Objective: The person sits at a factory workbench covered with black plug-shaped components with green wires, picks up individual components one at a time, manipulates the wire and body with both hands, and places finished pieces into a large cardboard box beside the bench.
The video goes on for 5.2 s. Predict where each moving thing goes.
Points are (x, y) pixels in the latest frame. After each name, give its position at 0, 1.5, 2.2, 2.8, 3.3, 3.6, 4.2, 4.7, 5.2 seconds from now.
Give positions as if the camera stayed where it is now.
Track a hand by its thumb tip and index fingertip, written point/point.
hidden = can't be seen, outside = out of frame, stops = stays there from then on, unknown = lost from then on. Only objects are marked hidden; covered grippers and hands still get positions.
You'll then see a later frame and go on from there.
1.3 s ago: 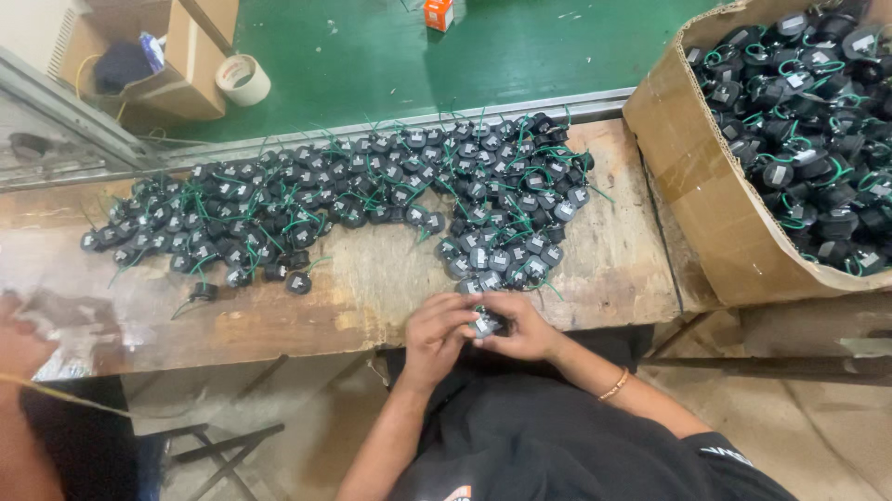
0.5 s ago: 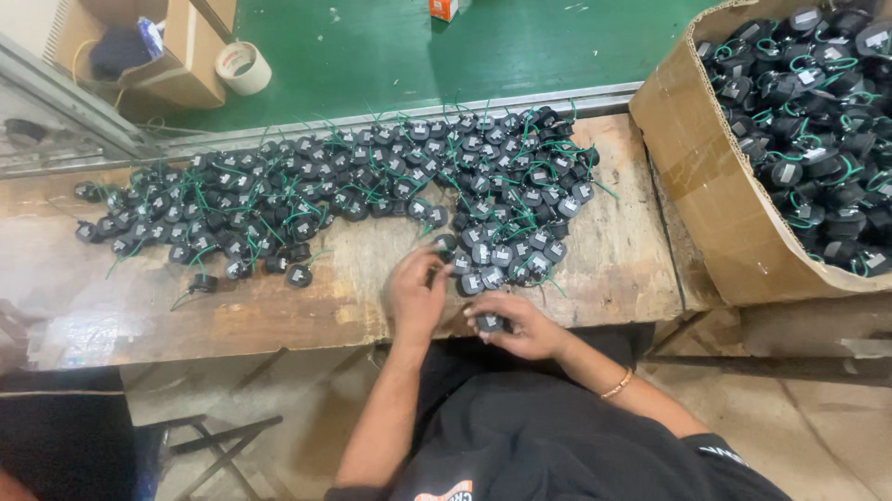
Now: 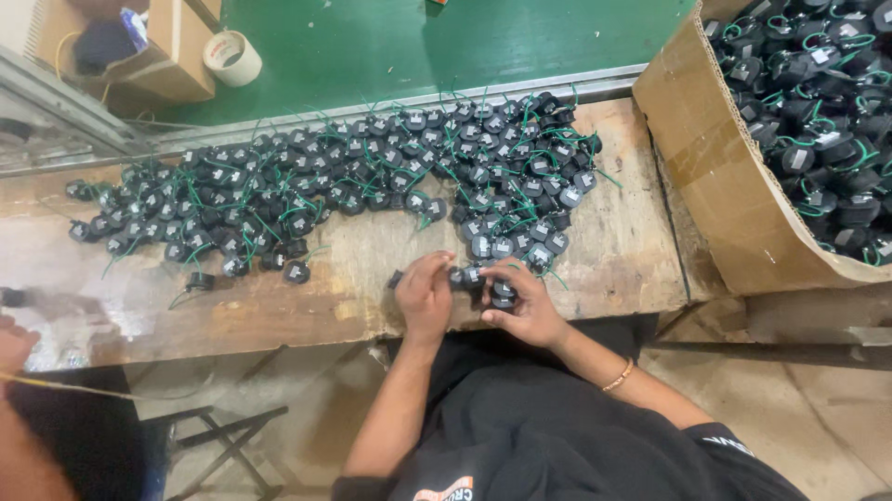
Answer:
black component with green wire: (503, 292) (512, 316) (532, 296) (519, 306) (490, 324) (487, 322) stops
black component with green wire: (397, 280) hidden (440, 294) (416, 282) stops
black component with green wire: (461, 278) hidden (506, 292) (501, 301) (479, 305) (466, 308) (441, 313) (296, 304) (253, 299)
left hand: (441, 264)/(442, 258) (386, 291)/(397, 277) (428, 285)/(427, 273) (494, 314)/(501, 301) (472, 331)/(472, 321) (471, 327)/(468, 321) (425, 312)/(423, 311) (280, 309)/(279, 305) (247, 312)/(240, 307)
right hand: (482, 317)/(480, 276) (480, 339)/(493, 317) (508, 314)/(488, 285) (499, 329)/(492, 306) (470, 363)/(471, 315) (467, 361)/(466, 309) (457, 347)/(457, 304) (462, 333)/(460, 308) (465, 330)/(462, 309)

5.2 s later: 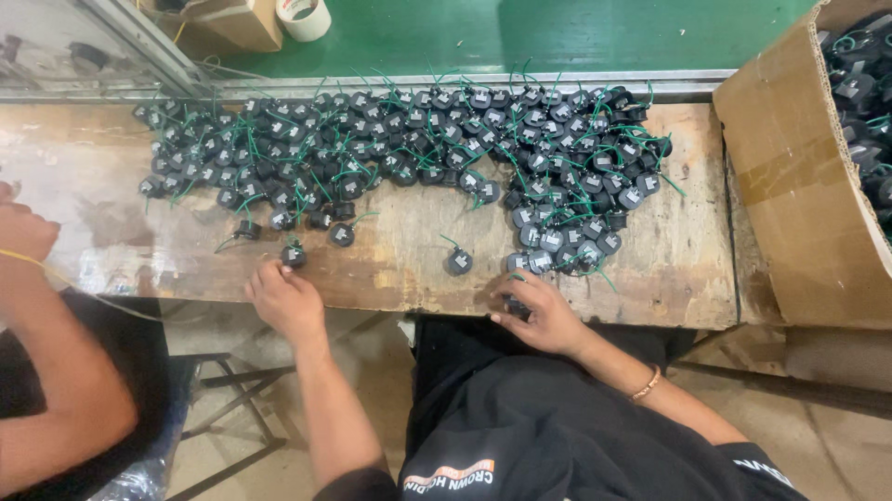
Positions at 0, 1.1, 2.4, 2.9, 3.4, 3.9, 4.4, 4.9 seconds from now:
black component with green wire: (517, 308) (520, 307) (528, 306) (523, 308) (530, 311) (518, 318) (529, 311) (559, 303)
black component with green wire: (293, 255) (290, 267) hidden (369, 250) (430, 286) (500, 327) (508, 317) (543, 292)
left hand: (285, 267)/(278, 261) (294, 261)/(280, 240) (403, 237)/(405, 227) (392, 246)/(377, 233) (529, 296)/(527, 283) (505, 313)/(488, 299) (508, 307)/(494, 300) (449, 255)/(450, 243)
right hand: (496, 318)/(497, 296) (499, 318)/(500, 297) (510, 318)/(509, 302) (504, 319)/(504, 296) (507, 327)/(505, 288) (498, 339)/(499, 306) (505, 329)/(511, 300) (522, 313)/(527, 289)

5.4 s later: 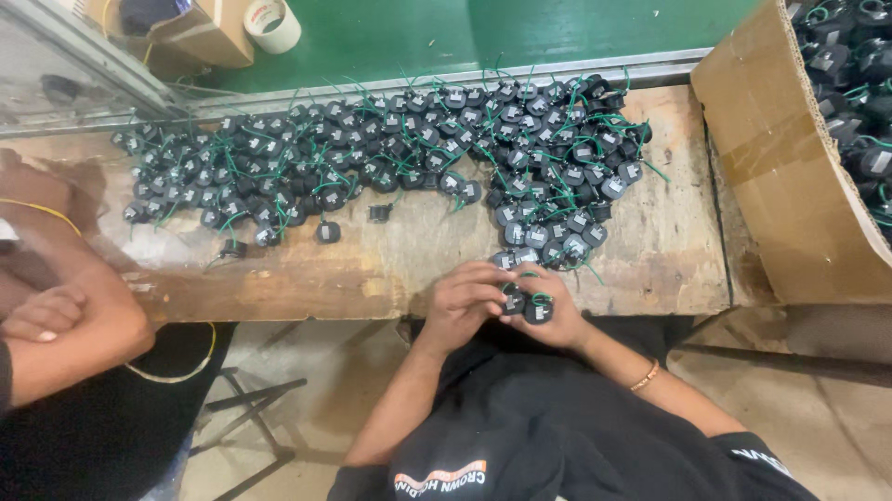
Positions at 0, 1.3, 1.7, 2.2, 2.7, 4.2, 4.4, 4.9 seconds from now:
black component with green wire: (538, 309) (552, 295) (555, 283) (557, 287) (559, 290) (548, 289) (554, 284) (556, 286)
black component with green wire: (511, 298) (526, 290) (533, 266) (533, 274) (536, 283) (524, 283) (530, 279) (532, 280)
black component with green wire: (379, 213) hidden (512, 276) (517, 296) (522, 316) (507, 307) stops
black component with green wire: (328, 232) (328, 232) (328, 232) (328, 232) (328, 232) (328, 232) (331, 236) (351, 262)
left hand: (501, 305)/(498, 296) (384, 271)/(393, 242) (498, 286)/(505, 285) (517, 300)/(525, 298) (524, 300)/(504, 298) (353, 252)/(296, 228) (368, 252)/(337, 236) (369, 259)/(344, 251)
right hand: (507, 322)/(505, 293) (517, 315)/(510, 289) (529, 295)/(518, 254) (527, 298)/(518, 265) (531, 302)/(518, 276) (520, 306)/(508, 282) (525, 302)/(511, 277) (528, 303)/(514, 278)

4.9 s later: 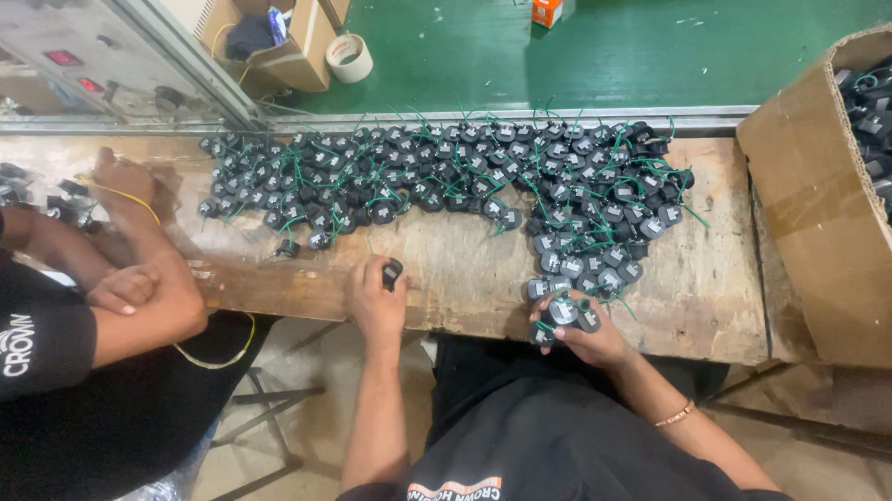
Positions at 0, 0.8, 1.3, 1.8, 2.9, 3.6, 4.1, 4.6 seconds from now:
black component with green wire: (563, 310) (579, 296) (580, 299) (571, 303) stops
black component with green wire: (542, 334) (554, 296) (545, 294) (542, 303) (542, 316) stops
black component with green wire: (392, 273) (556, 320) (559, 322) (545, 336) stops
black component with green wire: hidden hidden hidden hidden (366, 245) (498, 253) (511, 244) (511, 244)
black component with green wire: hidden hidden hidden hidden hidden (498, 281) (467, 260) (494, 248)
left hand: (407, 274)/(385, 262) (569, 333)/(545, 303) (538, 316)/(538, 309) (552, 324)/(536, 307) (392, 238)/(362, 212) (505, 282)/(513, 254) (462, 251)/(458, 239) (484, 265)/(473, 236)
right hand: (557, 333)/(545, 307) (569, 323)/(567, 281) (572, 318)/(569, 282) (558, 332)/(555, 299) stops

